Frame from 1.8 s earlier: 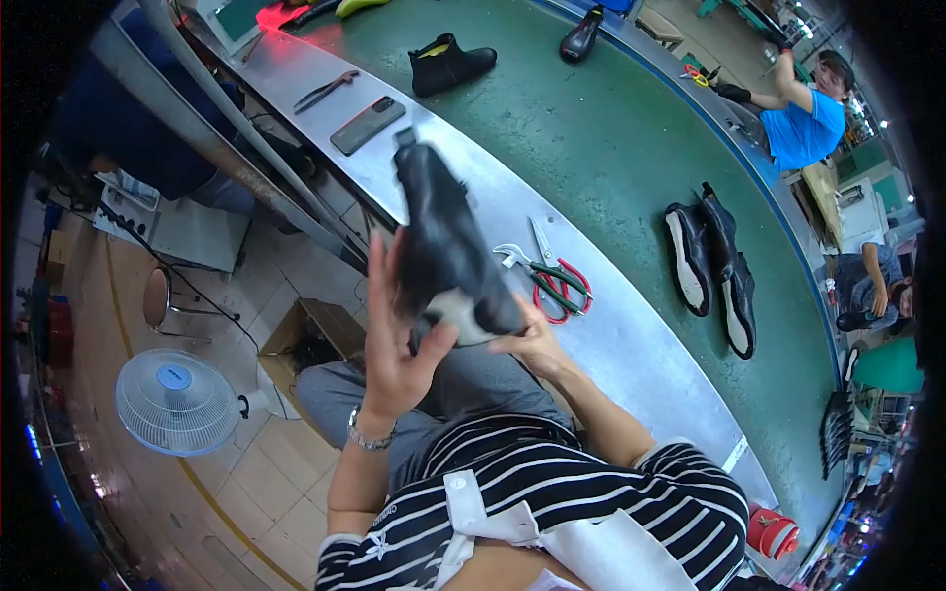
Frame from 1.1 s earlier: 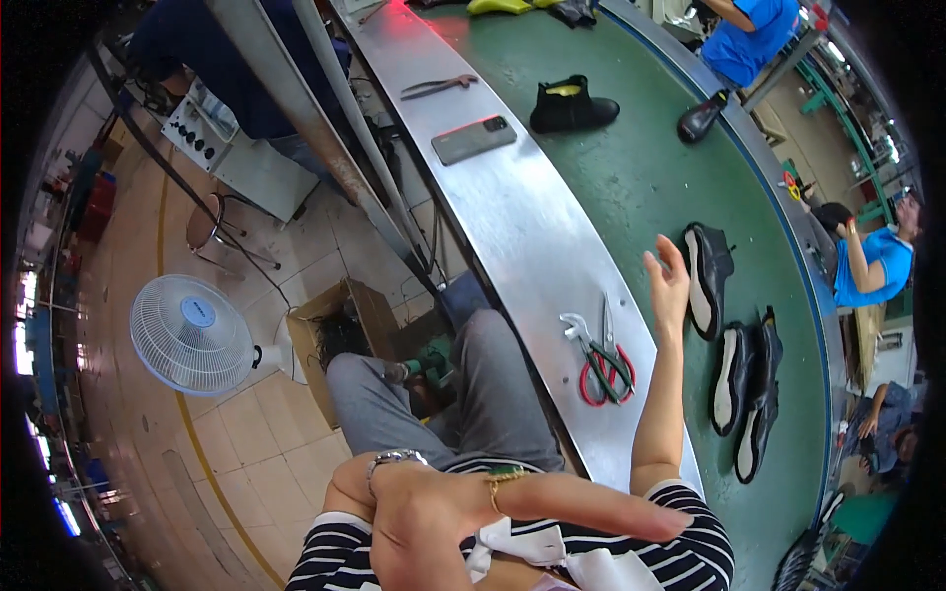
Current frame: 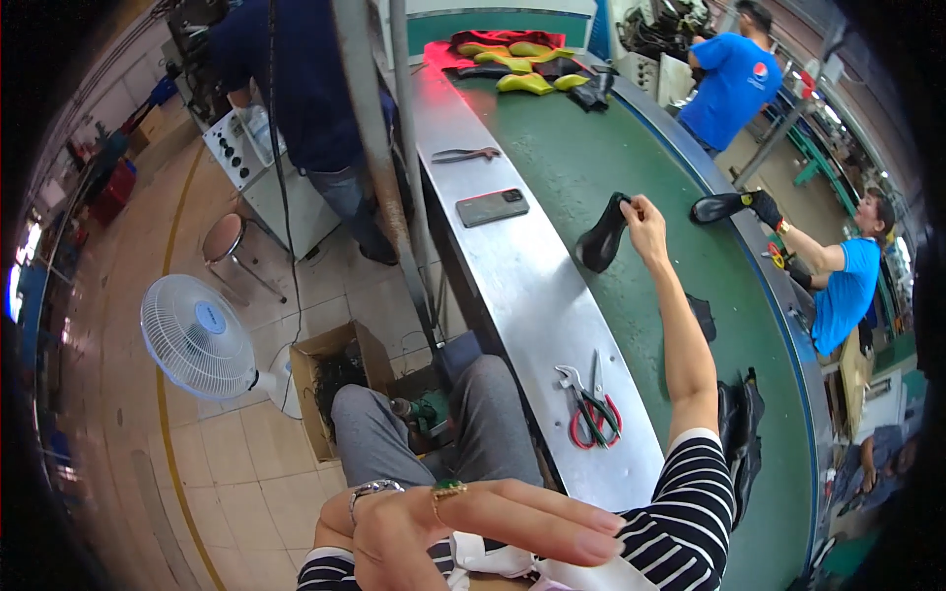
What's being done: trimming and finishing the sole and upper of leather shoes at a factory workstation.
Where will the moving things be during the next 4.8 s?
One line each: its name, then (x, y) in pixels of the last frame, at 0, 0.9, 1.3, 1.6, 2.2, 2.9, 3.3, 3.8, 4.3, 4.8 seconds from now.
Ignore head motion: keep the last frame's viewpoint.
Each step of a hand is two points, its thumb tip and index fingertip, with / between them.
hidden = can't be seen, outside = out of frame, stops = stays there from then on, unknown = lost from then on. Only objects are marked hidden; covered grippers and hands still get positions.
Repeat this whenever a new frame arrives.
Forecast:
black leather ankle boot: (602, 236) (526, 419) (410, 439) (379, 467) (372, 452) (357, 448) (370, 451) (374, 453) (379, 458) (399, 452)
green-handled lasting pliers: (584, 400) (584, 400) (584, 400) (586, 388) (468, 425) (420, 419) (405, 368) (402, 399) (444, 387) (544, 369)
thin black string: hidden hidden (384, 447) (361, 437) (406, 419) (397, 426) (402, 425) (400, 422) (395, 422) (392, 418)
left hand: outside (512, 471)/(511, 370) (417, 486)/(415, 460) (356, 453)/(378, 447) (393, 417)/(376, 393) (381, 400)/(378, 386) (382, 412)/(385, 393) (380, 413)/(381, 393) (371, 405)/(370, 380) (367, 402)/(385, 374)
right hand: (620, 204)/(628, 211) (695, 312)/(673, 249) (633, 337)/(638, 318) (586, 400)/(601, 384) (470, 441)/(472, 403) (426, 435)/(424, 395) (427, 416)/(397, 362) (427, 417)/(401, 372) (446, 407)/(443, 358) (593, 399)/(608, 385)

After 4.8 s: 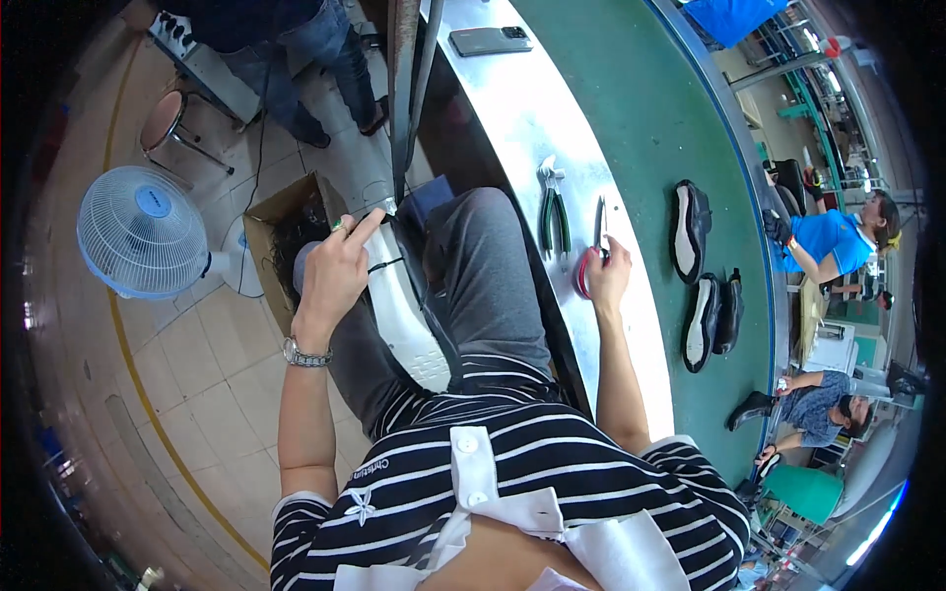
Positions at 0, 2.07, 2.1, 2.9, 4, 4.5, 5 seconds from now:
black leather ankle boot: (408, 303) (419, 301) (419, 301) (440, 265) (448, 232) (445, 230) (440, 228)
green-handled lasting pliers: (551, 204) (551, 204) (551, 204) (553, 202) (516, 255) (519, 184) (504, 197)
red-handled scissors: (597, 254) (610, 300) stops
thin black string: (384, 264) (219, 249) (208, 262) hidden hidden hidden hidden
left hand: (353, 248)/(376, 210) (219, 292)/(211, 279) (226, 283)/(217, 272) (509, 275)/(498, 239) (473, 256)/(462, 193) (473, 251)/(466, 201) (474, 250)/(461, 202)
right hand: (591, 251)/(606, 239) (588, 251)/(604, 236) (584, 242)/(601, 226) (558, 205)/(556, 206) (514, 252)/(505, 210) (535, 199)/(538, 149) (521, 206)/(523, 158)

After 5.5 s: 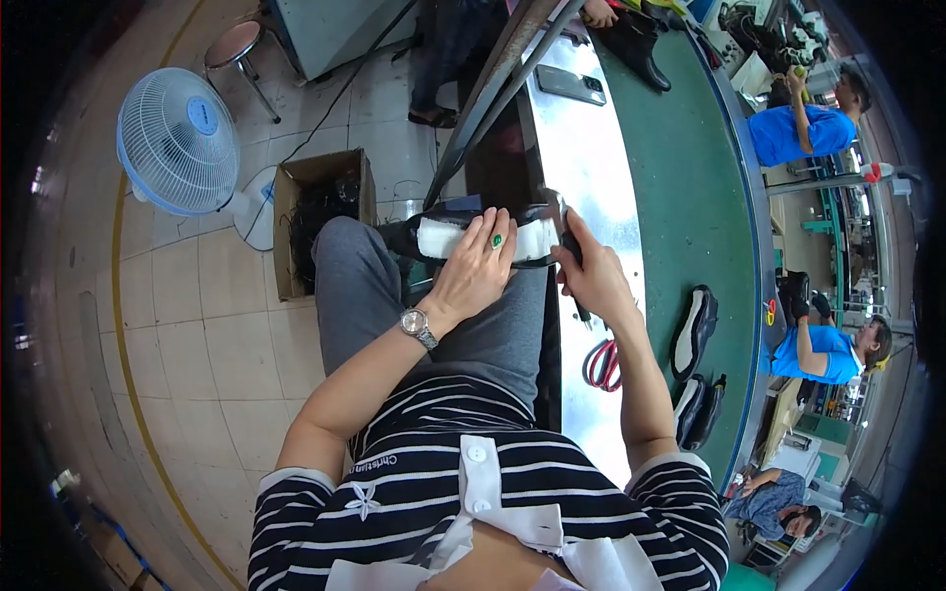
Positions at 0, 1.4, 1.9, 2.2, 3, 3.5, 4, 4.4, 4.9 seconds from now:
black leather ankle boot: (482, 238) (485, 228) (485, 230) (480, 227) (383, 293) (419, 302) (422, 304) (417, 303) (414, 308)
green-handled lasting pliers: (568, 242) (501, 230) (484, 222) (475, 223) (477, 308) (438, 328) (448, 335) (451, 234) (423, 257)
left hand: (507, 267)/(512, 220) (476, 254)/(485, 218) (451, 259)/(458, 210) (457, 264)/(431, 182) (363, 280)/(359, 287) (407, 326)/(398, 314) (410, 279)/(424, 253) (423, 284)/(422, 249) (420, 297)/(420, 252)
right hand: (556, 253)/(567, 212) (517, 256)/(522, 197) (495, 251)/(507, 193) (478, 258)/(490, 202) (480, 332)/(468, 275) (461, 350)/(416, 302) (459, 358)/(431, 303) (475, 257)/(439, 209) (444, 284)/(413, 228)

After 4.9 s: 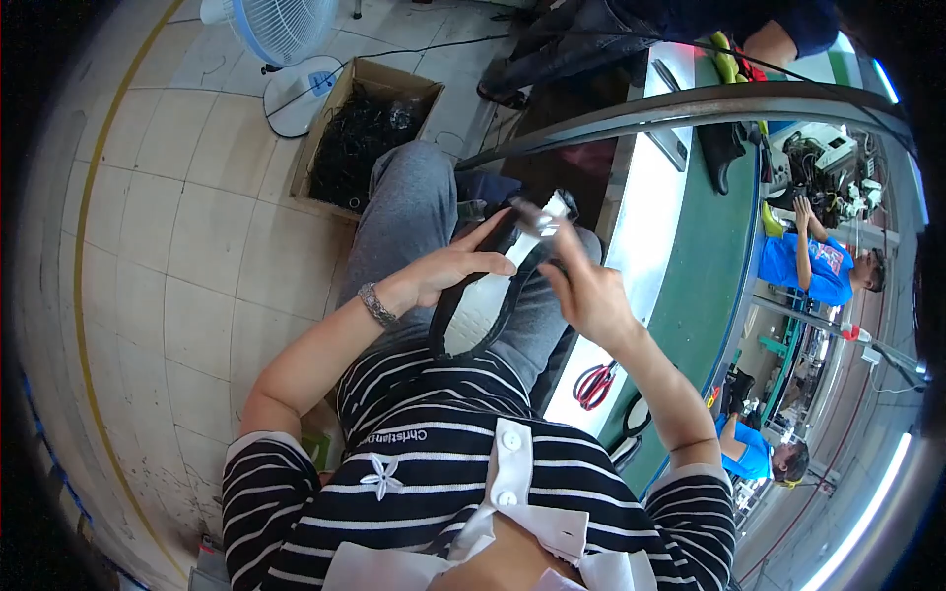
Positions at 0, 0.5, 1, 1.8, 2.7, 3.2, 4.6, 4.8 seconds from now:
black leather ankle boot: (500, 276) (500, 277) (508, 273) (504, 272) (508, 277) (511, 274) (634, 272) (640, 278)
green-handled lasting pliers: (544, 236) (521, 270) (529, 322) (502, 299) (461, 365) (482, 351) (610, 345) (612, 334)
left hand: (512, 268)/(501, 220) (500, 297)/(493, 216) (470, 271)/(488, 251) (490, 325)/(483, 240) (475, 337)/(467, 244) (488, 362)/(479, 258) (589, 326)/(648, 228) (594, 324)/(656, 241)
right hand: (546, 269)/(556, 208) (530, 303)/(524, 239) (551, 346)/(486, 321) (519, 332)/(500, 274) (504, 378)/(459, 354) (511, 370)/(470, 334) (590, 352)/(615, 342) (595, 340)/(617, 332)

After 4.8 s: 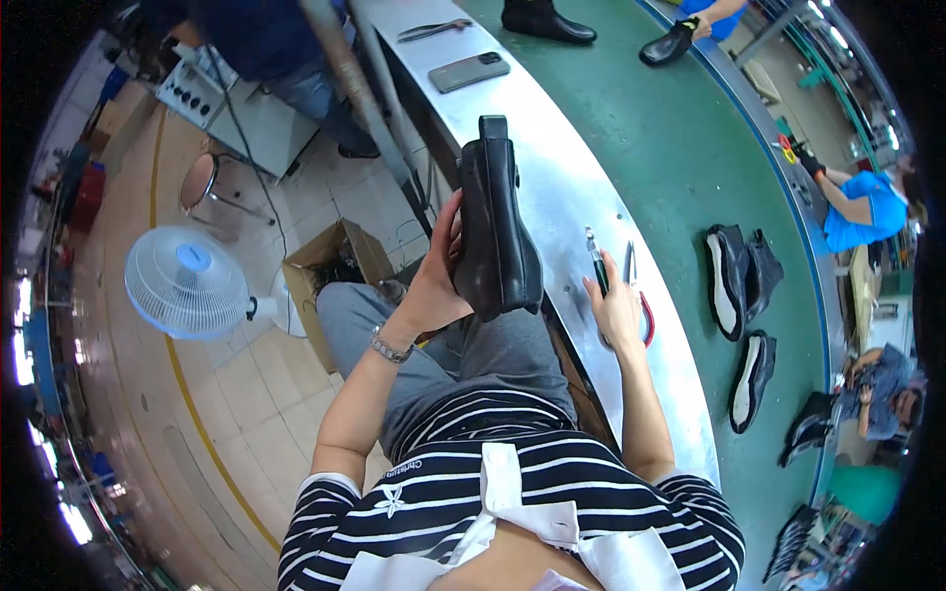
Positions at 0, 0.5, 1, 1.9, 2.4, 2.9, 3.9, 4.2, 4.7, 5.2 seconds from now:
black leather ankle boot: (495, 226) (560, 236) (711, 212) (707, 215) (704, 222) stops
green-handled lasting pliers: (597, 263) (598, 275) (598, 275) (598, 275) (600, 273) (588, 249) (585, 214) stops
left hand: (499, 304)/(454, 193) (525, 306)/(526, 253) (543, 300)/(537, 239) (570, 337)/(580, 308) (509, 341)/(519, 324) (499, 344)/(508, 329) (571, 379)/(582, 360) (558, 360)/(566, 348) (546, 357)/(559, 341) (551, 363)/(568, 347)
right hand: (588, 283)/(607, 254) (554, 354)/(558, 294) (689, 238)/(696, 240) (671, 240)/(674, 256) (583, 323)/(619, 293) (578, 285)/(598, 261) (453, 332)/(451, 317) (437, 339)/(439, 336) (432, 355)/(437, 353) (437, 357)/(444, 356)

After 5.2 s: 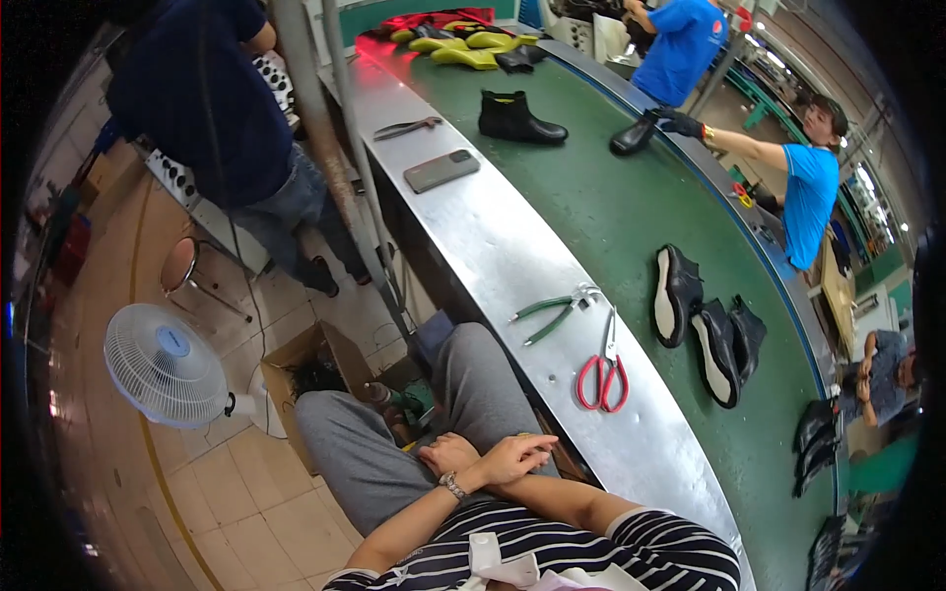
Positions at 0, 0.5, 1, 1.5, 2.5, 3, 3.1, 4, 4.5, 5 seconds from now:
black leather ankle boot: (519, 120) (519, 120) (519, 120) (528, 128) (526, 299) (395, 388) (387, 397) (399, 432) stops
green-handled lasting pliers: (557, 310) (557, 310) (557, 310) (557, 310) (557, 310) (547, 319) (547, 318) (493, 362) (416, 384) (418, 391)
left hand: (540, 454)/(555, 437) (547, 448)/(555, 426) (531, 377)/(522, 342) (525, 371)/(521, 344) (529, 388)/(500, 276) (426, 464)/(391, 408) (414, 465)/(386, 418) (362, 398)/(345, 371) (361, 378)/(363, 357) (362, 380)/(360, 357)
right hand: (423, 461)/(429, 460) (426, 440)/(423, 433) (511, 165)/(510, 160) (474, 114)/(487, 110) (548, 201)/(555, 225) (536, 296)/(540, 290) (535, 300)/(539, 296) (493, 395)/(480, 348) (412, 394)/(401, 365) (427, 409)/(405, 362)

